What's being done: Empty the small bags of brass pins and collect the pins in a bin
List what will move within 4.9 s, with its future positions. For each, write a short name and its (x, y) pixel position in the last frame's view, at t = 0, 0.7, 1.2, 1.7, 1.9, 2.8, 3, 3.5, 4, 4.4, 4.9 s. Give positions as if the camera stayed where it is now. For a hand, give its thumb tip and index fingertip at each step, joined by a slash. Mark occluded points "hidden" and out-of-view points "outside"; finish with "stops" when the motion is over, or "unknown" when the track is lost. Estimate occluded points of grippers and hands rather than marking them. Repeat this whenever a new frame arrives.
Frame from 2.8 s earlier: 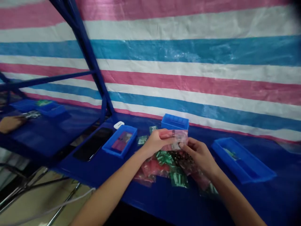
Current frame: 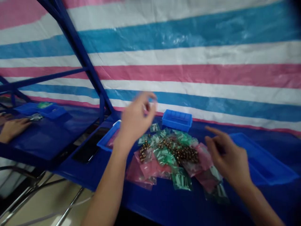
small pale green bag: (154, 128) (156, 125) (179, 146) (236, 127) (242, 147) (246, 156) stops
brass pin: hidden hidden hidden hidden hidden hidden (194, 147) (180, 119) (175, 118) stops
small green bag: hidden hidden hidden hidden hidden hidden hidden hidden (164, 133) (163, 132) (176, 138)
left hand: (137, 116)/(141, 122) (164, 127)/(161, 125) (184, 150)/(178, 149) (165, 128)/(164, 130) (163, 128)/(161, 129) (166, 133)/(162, 135) (166, 134)/(163, 135) (162, 130)/(159, 132) (161, 132)/(157, 131) (163, 135)/(159, 131) (175, 141)/(173, 137)
right hand: (207, 140)/(207, 127) (194, 145)/(191, 138) (186, 147)/(186, 148) (238, 131)/(244, 128) (240, 140)/(249, 135) (194, 149)/(192, 149) (196, 148)/(195, 147) (180, 121)/(180, 117) (183, 128)/(181, 119) (190, 137)/(187, 133) (179, 142)/(177, 137)

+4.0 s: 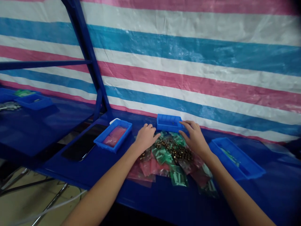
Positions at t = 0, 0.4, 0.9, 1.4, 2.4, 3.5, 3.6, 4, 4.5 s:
small green bag: (162, 134) (161, 133) (177, 139) (233, 148) (230, 154) hidden hidden hidden hidden
small bright green bag: (178, 139) (178, 139) (178, 139) (178, 139) (181, 140) (234, 155) stops
left hand: (160, 134)/(155, 132) (160, 136)/(157, 132) (174, 141)/(172, 138) (167, 131)/(166, 134) (178, 142)/(176, 138) (168, 133)/(166, 137) stops
right hand: (181, 131)/(179, 122) (187, 139)/(184, 136) (179, 143)/(177, 138) (230, 131)/(234, 130) (186, 141)/(188, 136) (187, 147)/(186, 146) (189, 143)/(185, 140) (194, 140)/(194, 140) (195, 138)/(193, 138)

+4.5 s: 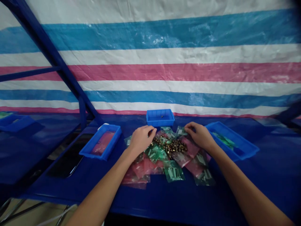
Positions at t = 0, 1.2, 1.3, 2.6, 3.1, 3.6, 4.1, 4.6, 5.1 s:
small pale green bag: (182, 131) (197, 121) (223, 122) hidden hidden hidden hidden hidden hidden
pink plastic bag: (186, 152) (186, 152) (186, 152) (186, 152) (186, 152) (186, 152) (186, 152) (192, 138) (172, 135)
left hand: (155, 130)/(155, 133) (161, 130)/(163, 133) (155, 127)/(158, 129) (150, 126)/(153, 126) (151, 126)/(153, 126) (150, 126)/(152, 126) (149, 127)/(148, 129) (151, 127)/(151, 130) (173, 145)/(170, 131)
right hand: (186, 128)/(185, 129) (198, 122)/(196, 117) (216, 117)/(219, 112) unknown

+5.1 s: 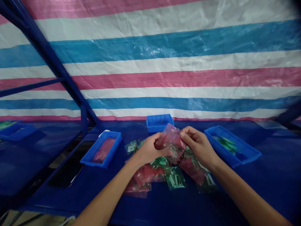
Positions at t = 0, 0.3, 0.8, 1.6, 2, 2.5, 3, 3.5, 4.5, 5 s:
pink plastic bag: (171, 142) (165, 136) (165, 135) (162, 137) (164, 146) (164, 141) (149, 131) (101, 150) (101, 153) (103, 149)
left hand: (173, 152)/(170, 137) (166, 140)/(163, 141) (170, 143)/(171, 143) (165, 137)/(166, 141) (160, 133)/(164, 137) (162, 137)/(164, 137) (149, 131)/(150, 133) (102, 141)/(104, 139) (103, 151)/(111, 149) (123, 168)/(122, 163)
right hand: (180, 135)/(182, 139) (173, 142)/(168, 142) (169, 146)/(173, 147) (170, 145)/(170, 146) (175, 138)/(175, 141) (170, 145)/(168, 142) (174, 142)/(173, 140) (175, 141)/(176, 147) (174, 143)/(176, 149) (174, 145)/(176, 151)

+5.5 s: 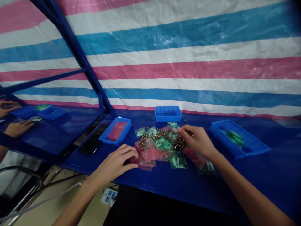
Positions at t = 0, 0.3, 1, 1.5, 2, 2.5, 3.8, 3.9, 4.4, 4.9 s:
pink plastic bag: (141, 158) (140, 159) (138, 145) (173, 124) (177, 126) (169, 137) (176, 134) (175, 135) (115, 111) (116, 128)
left hand: (137, 164)/(138, 160) (140, 167)/(143, 159) (134, 139)/(133, 141) (168, 119)/(167, 124) (179, 126)/(176, 126) (173, 130)/(173, 130) (175, 137)/(172, 138) (175, 138)/(174, 137) (117, 115)/(110, 109) (117, 132)/(114, 125)
right hand: (179, 130)/(180, 137) (178, 131)/(181, 139) (179, 131)/(182, 139) (176, 130)/(178, 122) (183, 126)/(182, 129) (176, 131)/(177, 135) (182, 129)/(183, 132) stops

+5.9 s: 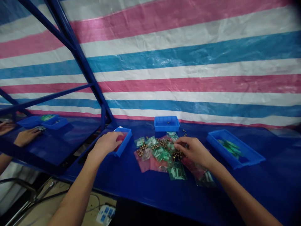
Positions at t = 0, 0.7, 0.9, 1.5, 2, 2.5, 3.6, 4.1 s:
green plastic bag: (177, 171) (179, 161) (183, 133) (175, 137) (225, 143) stops
translucent pale green bag: hidden hidden hidden hidden (198, 155) (197, 155) (181, 140) (176, 139)
left hand: (122, 141)/(124, 135) (172, 116)/(174, 120) (187, 132)/(185, 131) (177, 138)/(170, 140) (163, 130)/(162, 130) (159, 130)/(157, 132) (175, 139)/(175, 136) (175, 136)/(175, 140)
right hand: (175, 145)/(175, 148) (174, 157)/(179, 154) (183, 136)/(186, 130) (177, 140)/(178, 142) (225, 121)/(230, 122) (189, 145)/(190, 145) (181, 145)/(182, 136) (176, 141)/(177, 142)

